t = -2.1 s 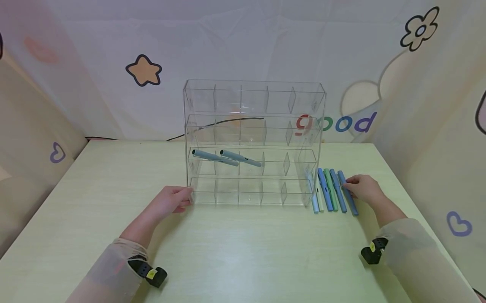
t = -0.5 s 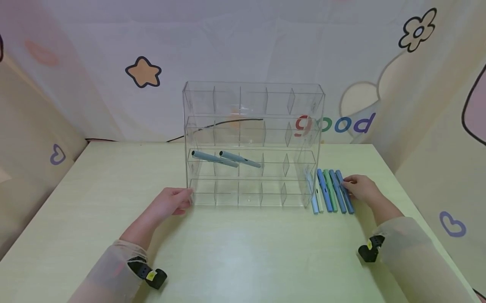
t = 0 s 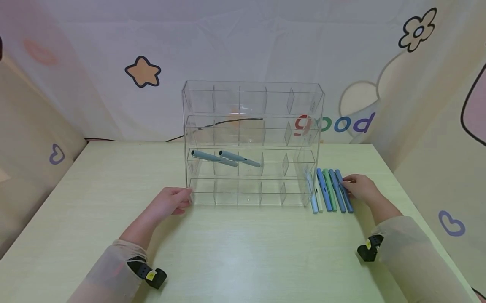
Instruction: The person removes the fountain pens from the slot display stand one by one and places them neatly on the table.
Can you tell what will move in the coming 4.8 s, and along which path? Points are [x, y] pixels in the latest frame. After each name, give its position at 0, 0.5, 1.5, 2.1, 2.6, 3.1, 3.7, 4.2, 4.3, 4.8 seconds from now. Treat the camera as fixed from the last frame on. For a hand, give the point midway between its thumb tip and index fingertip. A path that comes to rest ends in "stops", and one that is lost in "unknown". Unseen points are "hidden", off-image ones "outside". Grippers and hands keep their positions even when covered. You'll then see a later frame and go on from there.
right hand: [338, 180] [339, 179] [344, 168] [339, 165] [329, 163] [319, 162] [312, 161] [301, 159] [299, 158] [291, 156]

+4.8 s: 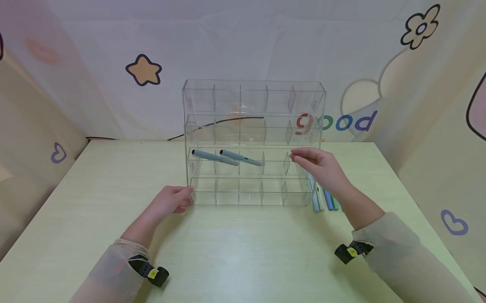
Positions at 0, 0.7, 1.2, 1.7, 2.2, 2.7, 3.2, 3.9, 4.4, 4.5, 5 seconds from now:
gray-teal fountain pen: [240, 157] [240, 157] [240, 157] [240, 157] [239, 158] [239, 156] [246, 150] [295, 145] [341, 163] [348, 166] [360, 180]
right hand: [292, 155] [269, 153] [250, 154] [240, 152] [238, 156] [239, 155] [248, 148] [296, 141] [336, 154] [342, 156] [355, 166]

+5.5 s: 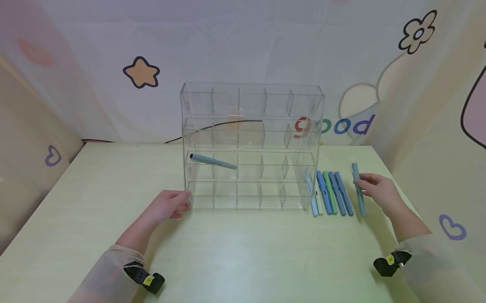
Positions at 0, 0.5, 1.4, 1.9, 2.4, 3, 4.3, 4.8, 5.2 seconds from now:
gray-teal fountain pen: [358, 189] [356, 192] [355, 194] [354, 194] stops
right hand: [351, 175] [347, 177] [346, 181] stops

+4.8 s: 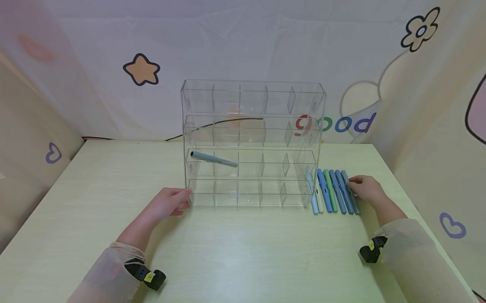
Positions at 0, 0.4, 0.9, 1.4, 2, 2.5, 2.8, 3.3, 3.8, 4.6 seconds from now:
right hand: [344, 180] [344, 180] [345, 179] [341, 169] [329, 161] [318, 156] [319, 151] [302, 154] [280, 153] [252, 154]

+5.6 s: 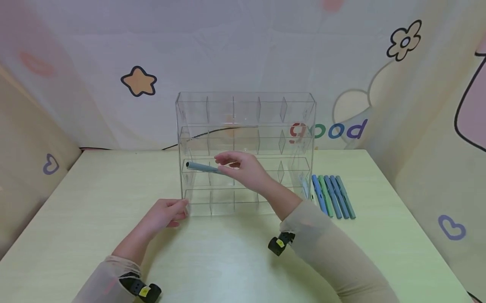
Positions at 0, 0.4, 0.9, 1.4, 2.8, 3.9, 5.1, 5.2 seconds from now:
gray-teal fountain pen: [209, 169] [209, 169] [208, 168] [210, 168] [242, 149] [261, 169] [289, 180] [293, 181]
right hand: [221, 163] [212, 163] [211, 168] [212, 167] [245, 146] [262, 164] [286, 174] [290, 175]

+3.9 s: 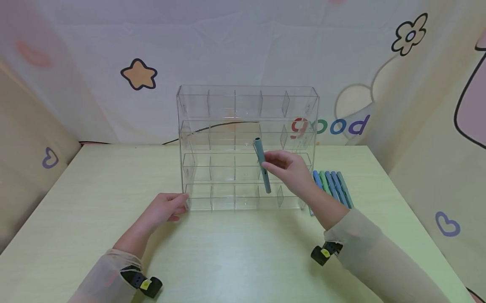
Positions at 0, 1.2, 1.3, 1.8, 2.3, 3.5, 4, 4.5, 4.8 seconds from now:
gray-teal fountain pen: [263, 165] [291, 176] [294, 177] [305, 180] [321, 180] [348, 183] [358, 189] [360, 192] [361, 193]
right hand: [264, 160] [288, 170] [291, 171] [301, 172] [317, 170] [343, 173] [349, 179] [352, 182] [353, 183]

